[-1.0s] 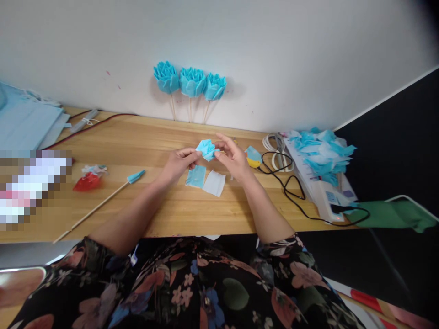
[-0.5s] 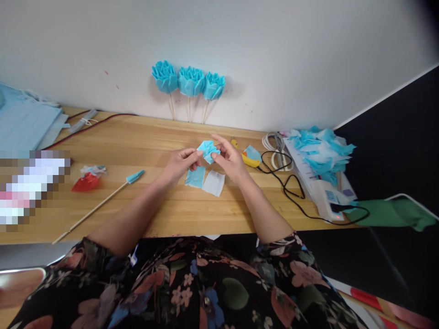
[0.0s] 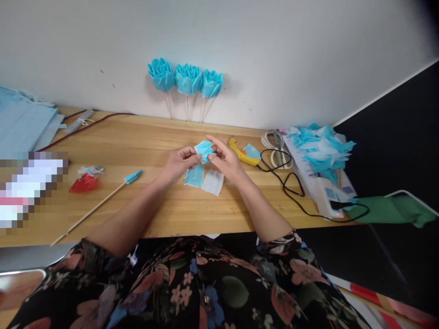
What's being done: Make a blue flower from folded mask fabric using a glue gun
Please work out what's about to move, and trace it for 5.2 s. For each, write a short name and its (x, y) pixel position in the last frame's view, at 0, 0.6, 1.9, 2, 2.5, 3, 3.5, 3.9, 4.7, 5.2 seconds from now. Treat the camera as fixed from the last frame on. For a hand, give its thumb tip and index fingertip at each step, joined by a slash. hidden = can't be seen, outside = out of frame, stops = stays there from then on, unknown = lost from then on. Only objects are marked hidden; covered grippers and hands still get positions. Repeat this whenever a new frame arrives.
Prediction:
folded blue fabric petal: (204, 151) (202, 150) (206, 150) (204, 150) (206, 156) (205, 158) (208, 165) (205, 158) (199, 155) (201, 148)
right hand: (207, 156)/(204, 135) (207, 153)/(205, 136) (208, 151)/(208, 133) (206, 153)/(207, 133) (204, 153)/(205, 135) (205, 152)/(205, 135) (206, 151)/(204, 140) (205, 151)/(205, 134) (212, 147)/(207, 135) (206, 152)/(207, 134)

